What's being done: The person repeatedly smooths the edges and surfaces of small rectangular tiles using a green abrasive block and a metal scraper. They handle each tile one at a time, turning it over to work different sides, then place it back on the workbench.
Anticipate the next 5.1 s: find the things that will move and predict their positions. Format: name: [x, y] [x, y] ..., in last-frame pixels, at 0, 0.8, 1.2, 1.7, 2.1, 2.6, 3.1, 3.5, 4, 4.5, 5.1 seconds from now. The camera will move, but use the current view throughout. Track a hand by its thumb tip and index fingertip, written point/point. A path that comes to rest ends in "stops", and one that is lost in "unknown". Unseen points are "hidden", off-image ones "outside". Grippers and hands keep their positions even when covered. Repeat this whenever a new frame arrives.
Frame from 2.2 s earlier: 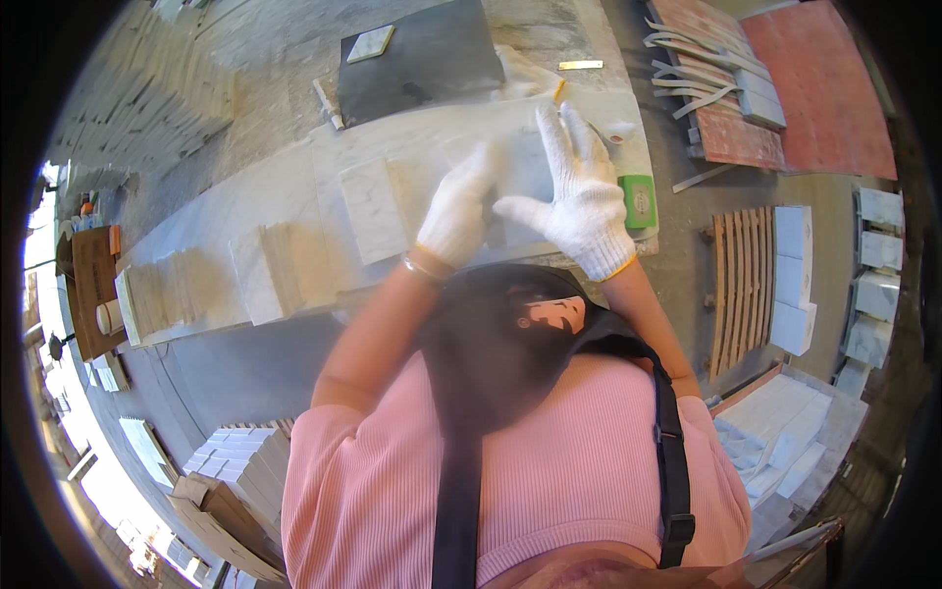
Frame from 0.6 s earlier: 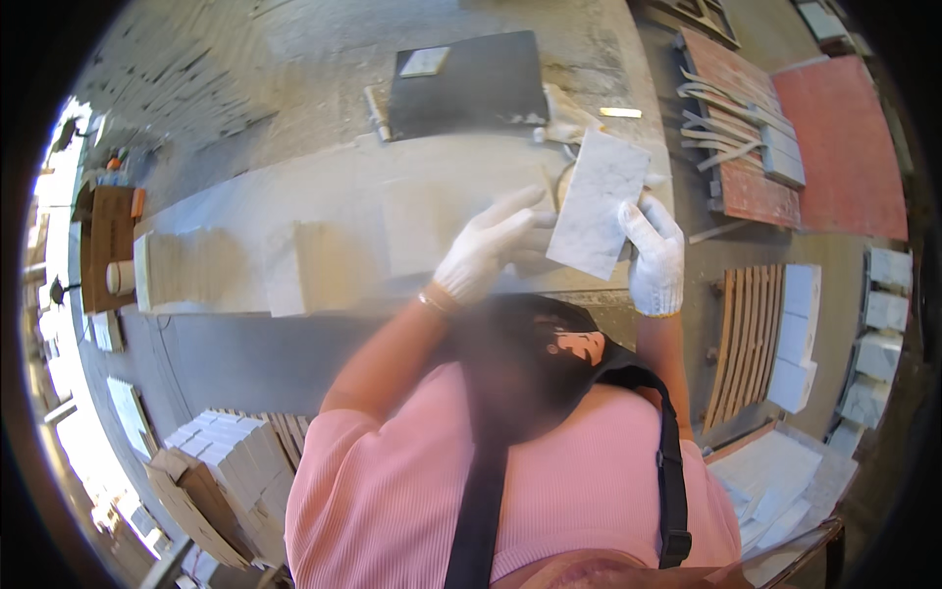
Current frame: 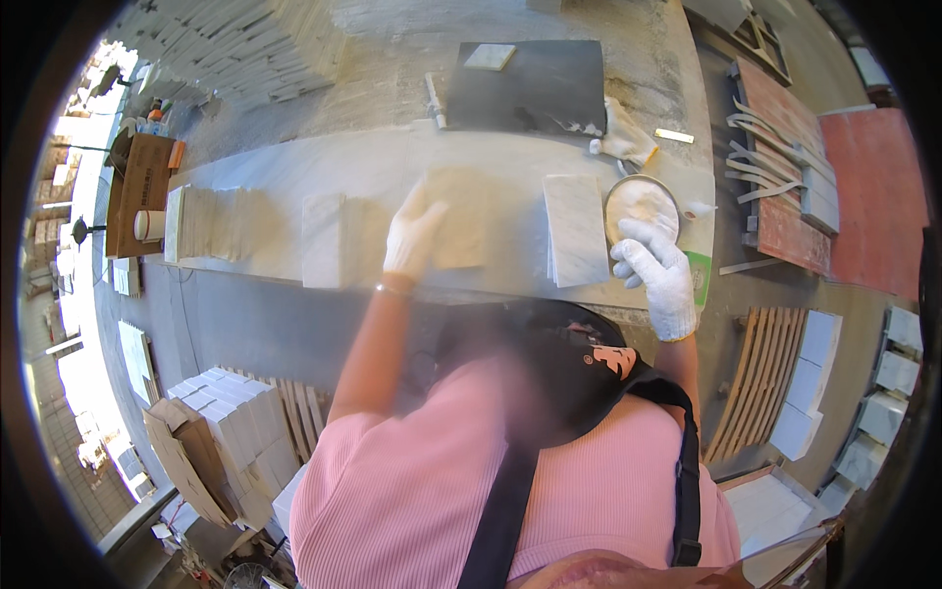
white marble tile: [577, 228] [577, 228] [577, 228] [577, 228] [577, 228] [577, 228] [574, 245] [593, 256] [595, 256] [601, 270] [601, 236]
left hand: [447, 204]/[435, 180] [488, 199]/[462, 161] [543, 209]/[530, 164] [594, 291]/[615, 258] [525, 233]/[519, 212] [545, 230]/[539, 225] [556, 238]/[555, 236] [576, 250]/[575, 239] [576, 245]/[581, 236] [584, 258]/[588, 251] [580, 227]/[582, 227]
right hand: [629, 244]/[622, 226] [611, 269]/[612, 248] [609, 267]/[615, 244] [619, 271]/[627, 245] [607, 279]/[608, 254] [603, 290]/[599, 261] [621, 261]/[611, 254] [644, 223]/[631, 206] [619, 270]/[611, 241] [680, 214]/[660, 196] [633, 249]/[620, 234]

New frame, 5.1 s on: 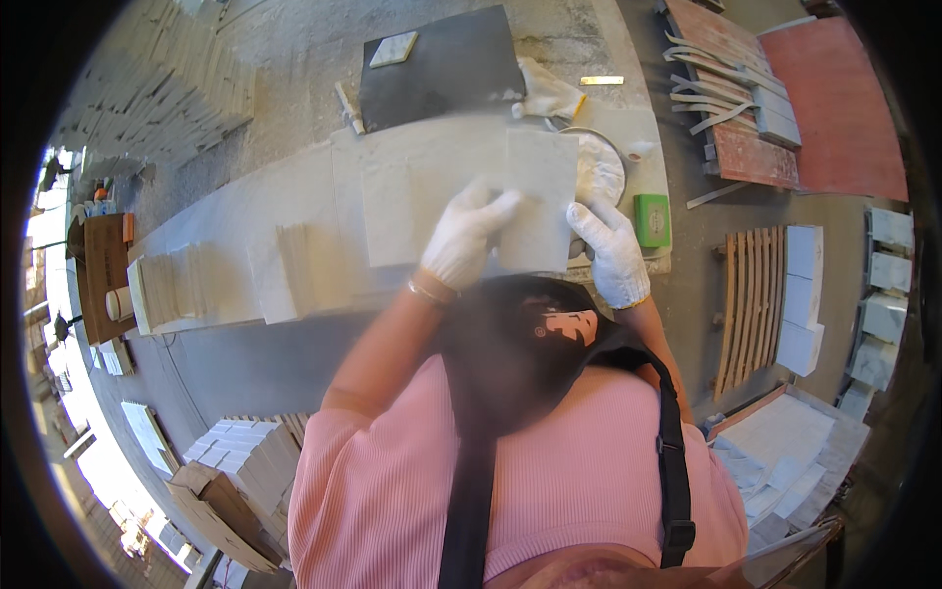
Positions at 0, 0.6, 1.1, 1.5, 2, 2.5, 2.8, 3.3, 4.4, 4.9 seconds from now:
white marble tile: [537, 202] [516, 172] [394, 212] [390, 217] stops
white marble tile: hidden hidden [512, 201] [512, 201] [512, 201] [512, 201] [512, 201] [512, 201] [512, 201] [530, 233]
left hand: [515, 197]/[519, 196] [479, 168]/[497, 152] [366, 212]/[379, 202] [369, 221]/[358, 216] [392, 223]/[386, 207] [507, 238]/[512, 197] [524, 197]/[523, 152] [548, 297]/[549, 267] [488, 256]/[475, 221] [500, 282]/[500, 249]
right hand: [576, 207]/[560, 194] [563, 243]/[555, 209] [574, 240]/[565, 211] [515, 247]/[497, 233] [504, 142]/[488, 125] [587, 235]/[568, 218] [640, 221]/[622, 202] [652, 225]/[631, 208] [547, 261]/[541, 223] [575, 248]/[562, 238]

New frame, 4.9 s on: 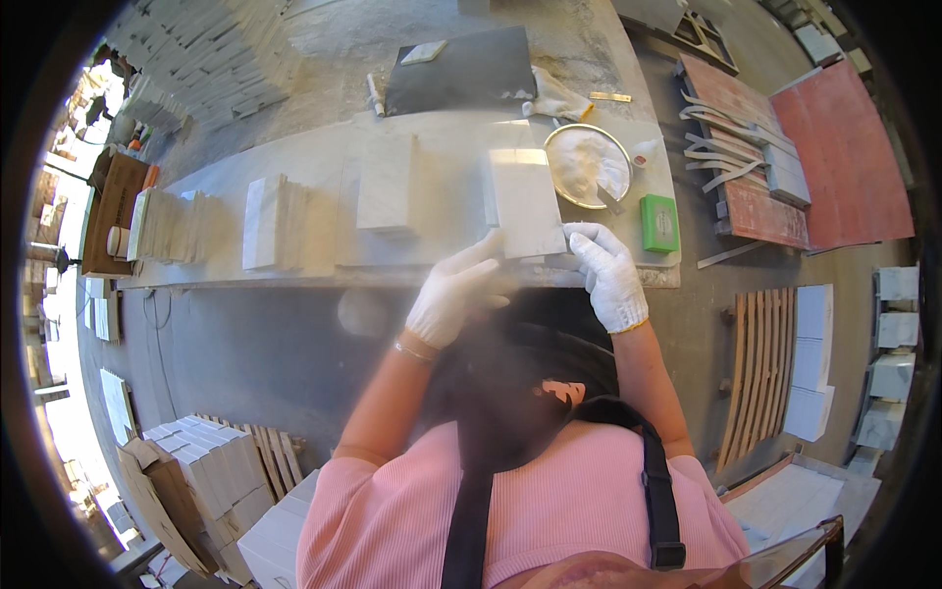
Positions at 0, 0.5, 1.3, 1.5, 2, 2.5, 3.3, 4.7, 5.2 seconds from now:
white marble tile: [527, 202] [532, 211] [530, 206] [528, 203] [531, 203] [530, 207] [540, 222] [611, 227] [611, 247]
flat metal scraper: [608, 199] [608, 199] [608, 199] [608, 199] [608, 199] [610, 195] [613, 188] [621, 233] [610, 278]
left hand: [491, 261]/[497, 237] [520, 260]/[528, 258] [524, 254]/[530, 256] [524, 256]/[529, 259] [523, 257]/[530, 259] [522, 248]/[529, 253] [527, 264]/[537, 259] [582, 253]/[592, 259] [587, 227]/[593, 217]
right hand: [576, 235]/[563, 228] [564, 244]/[554, 236] [539, 228]/[530, 183] [522, 246]/[504, 205] [626, 201]/[634, 176] [615, 210]/[612, 184] [633, 211]/[636, 190] [628, 251]/[624, 248] [618, 287]/[614, 280]

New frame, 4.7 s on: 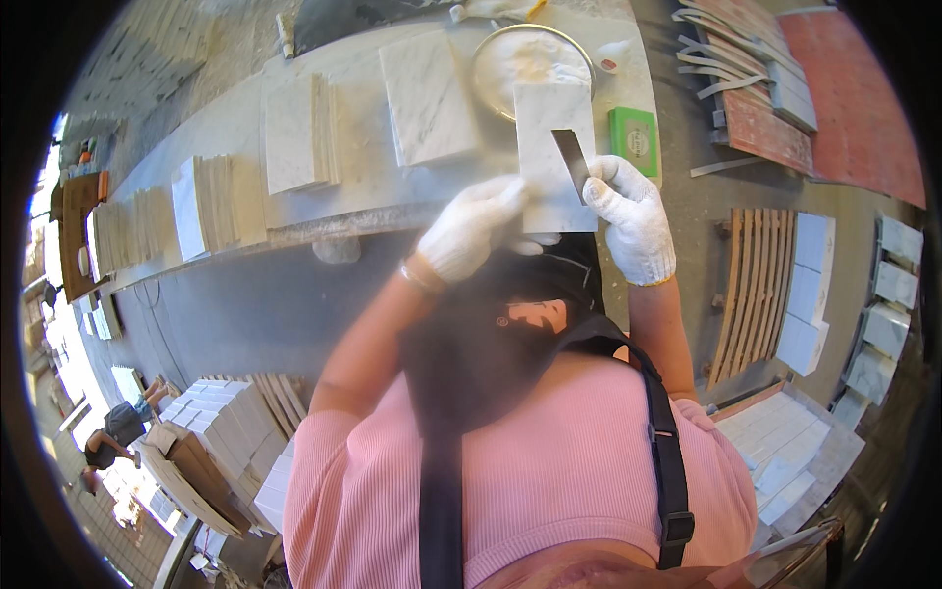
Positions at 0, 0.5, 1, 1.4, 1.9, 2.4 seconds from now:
white marble tile: [556, 158] [554, 186] [549, 196] [552, 202] [545, 191] [543, 172]
flat metal scraper: [573, 163] [562, 216] [558, 244] [565, 237] [571, 214] [588, 99]
left hand: [525, 187]/[545, 189] [530, 156]/[543, 138] [530, 174]/[542, 154] [528, 175]/[538, 154] [529, 179]/[535, 164] [525, 165]/[526, 156]
right hand: [585, 183]/[580, 179] [575, 223]/[571, 215] [572, 248]/[573, 232] [575, 244]/[573, 235] [580, 219]/[580, 214] [619, 106]/[612, 96]

